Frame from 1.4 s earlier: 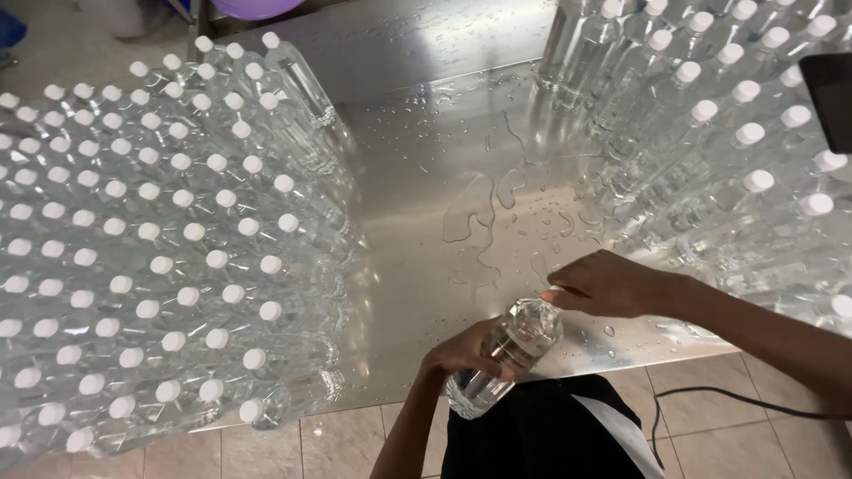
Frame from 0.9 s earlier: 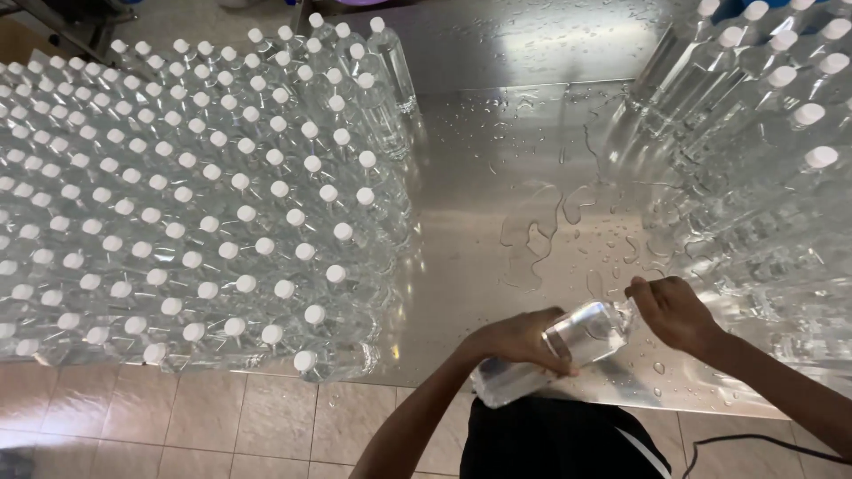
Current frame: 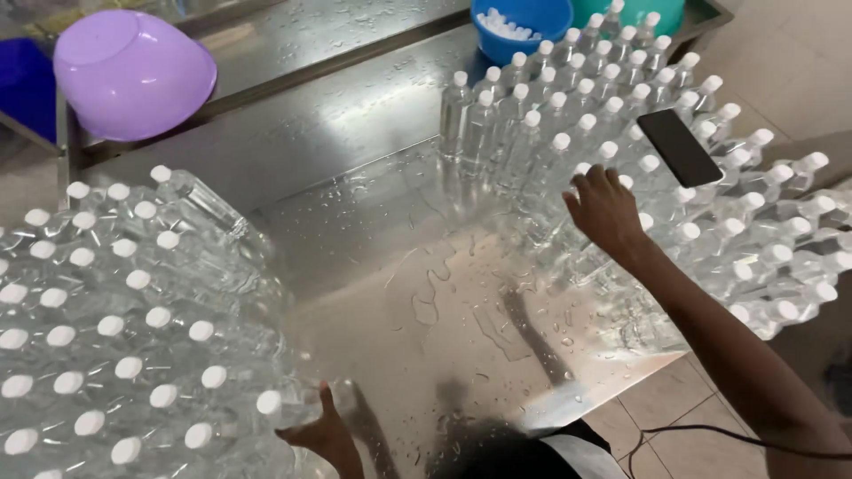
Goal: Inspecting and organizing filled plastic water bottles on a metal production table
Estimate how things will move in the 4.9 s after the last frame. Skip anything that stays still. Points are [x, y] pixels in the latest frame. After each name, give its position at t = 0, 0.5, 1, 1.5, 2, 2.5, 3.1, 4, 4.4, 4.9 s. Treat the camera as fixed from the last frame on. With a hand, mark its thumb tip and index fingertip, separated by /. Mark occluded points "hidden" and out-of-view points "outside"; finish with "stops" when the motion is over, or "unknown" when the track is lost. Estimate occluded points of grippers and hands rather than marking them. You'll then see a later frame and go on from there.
clear water bottle with white cap: [304, 403] [288, 399] [288, 399] [288, 399] [288, 399] [288, 399] [288, 399] [288, 399] [303, 379] [293, 298]
clear water bottle with white cap: [545, 221] [539, 228] [484, 390] [452, 379] [458, 381] [465, 396] [459, 432] [316, 466] [345, 409] [323, 330]
left hand: [323, 385]/[271, 434] [315, 387]/[275, 440] [499, 412]/[491, 343] [460, 368]/[452, 348] [468, 380]/[460, 352] [480, 418]/[460, 356] [451, 445]/[461, 394] [332, 435]/[294, 475] [358, 376]/[302, 405] [342, 309]/[298, 350]
right hand: [565, 199]/[577, 188] [549, 211]/[561, 200] [492, 324]/[492, 317] [505, 327]/[493, 312] [467, 299]/[451, 285] [474, 319]/[501, 322] [489, 358]/[516, 364] [463, 316]/[487, 322] [478, 325]/[497, 330] [488, 322]/[499, 326]

